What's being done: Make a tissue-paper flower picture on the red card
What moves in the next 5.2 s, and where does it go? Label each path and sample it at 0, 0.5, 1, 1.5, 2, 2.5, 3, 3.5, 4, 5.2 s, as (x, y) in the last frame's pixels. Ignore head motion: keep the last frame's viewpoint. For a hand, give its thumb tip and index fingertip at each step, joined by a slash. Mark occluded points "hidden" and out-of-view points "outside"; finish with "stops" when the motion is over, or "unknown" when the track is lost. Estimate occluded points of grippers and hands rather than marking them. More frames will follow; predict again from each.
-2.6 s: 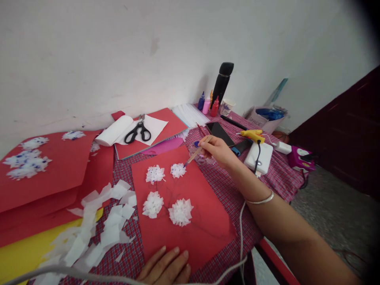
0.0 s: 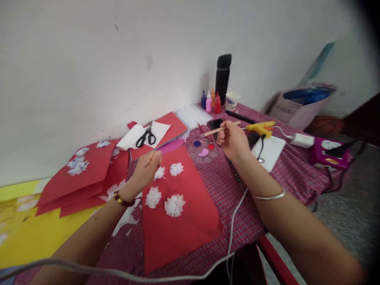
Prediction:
wooden-handled paintbrush: (220, 129) (219, 132) (211, 137) (196, 146) (164, 189) (166, 175) (164, 181) (167, 175) (159, 183) (168, 180)
left hand: (161, 152)/(156, 166) (161, 258)/(168, 251) (168, 271)/(175, 261) (173, 266)/(176, 260) (176, 270)/(174, 267) (177, 269)/(174, 266) (175, 266)/(173, 267) (175, 263)/(175, 266) (176, 266)/(176, 265) (172, 262)/(174, 265)
right hand: (225, 119)/(222, 126) (218, 124)/(219, 130) (210, 134)/(209, 136) (197, 142)/(196, 143) (165, 181)/(165, 185) (166, 172)/(167, 173) (164, 175)/(167, 177) (166, 169)/(171, 171) (158, 181)/(161, 181) (167, 173)/(170, 177)

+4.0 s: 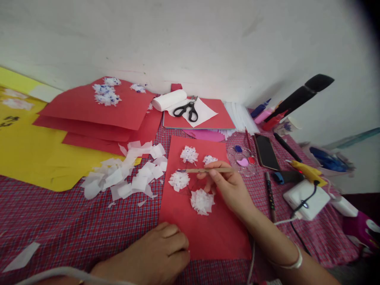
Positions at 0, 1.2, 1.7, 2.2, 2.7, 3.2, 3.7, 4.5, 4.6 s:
wooden-handled paintbrush: (205, 170) (213, 171) (275, 149) (264, 151) (214, 171) (207, 172) (212, 170) (212, 170) (215, 168)
left hand: (184, 264)/(186, 264) (180, 257)/(184, 263) unknown
right hand: (209, 169)/(206, 169) (218, 164)/(215, 169) (285, 147)/(283, 148) (272, 150)/(270, 150) (220, 165)/(217, 168) (212, 166)/(209, 169) (217, 163)/(215, 166) stops

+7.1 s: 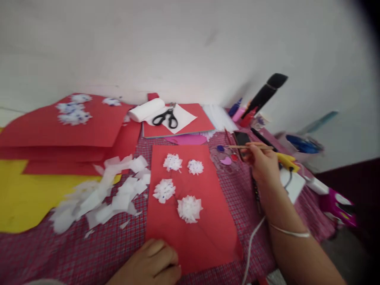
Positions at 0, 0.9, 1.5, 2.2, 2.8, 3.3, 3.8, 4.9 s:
wooden-handled paintbrush: (247, 146) (178, 190) (187, 178) (194, 177) (188, 189) (248, 147) (242, 150) (206, 178)
left hand: (178, 277)/(177, 278) outside/(174, 282) outside/(174, 280) outside/(174, 281) (178, 283)/(176, 278) unknown
right hand: (247, 144)/(247, 144) (182, 190)/(175, 192) (189, 178)/(184, 178) (195, 175)/(190, 176) (191, 185)/(186, 187) (256, 145)/(254, 145) (245, 148)/(243, 148) (210, 169)/(210, 171)

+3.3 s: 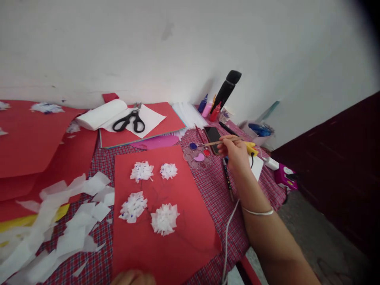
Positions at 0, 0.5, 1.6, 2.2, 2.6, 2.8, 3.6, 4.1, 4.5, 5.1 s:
wooden-handled paintbrush: (217, 142) (211, 146) (180, 183) (190, 169) (216, 142) (216, 142) (186, 180) (185, 179) (184, 179) (178, 185)
right hand: (223, 139)/(222, 139) (213, 144)/(212, 144) (182, 172)/(183, 174) (193, 160)/(193, 162) (219, 140)/(218, 141) (218, 141)/(217, 141) (183, 171)/(184, 175) (181, 171)/(182, 175) (181, 172)/(182, 175) (178, 174)/(178, 178)

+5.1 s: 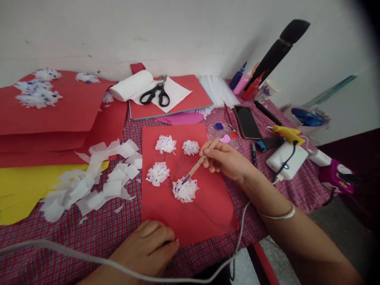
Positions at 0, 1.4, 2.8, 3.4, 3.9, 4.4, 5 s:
wooden-handled paintbrush: (201, 161) (206, 159) (218, 162) (203, 170) (201, 166) (203, 162) (247, 127)
right hand: (202, 150)/(201, 155) (204, 152)/(205, 156) (221, 151)/(218, 157) (203, 158)/(203, 165) (199, 159)/(200, 163) (202, 154)/(202, 158) (251, 119)/(249, 124)

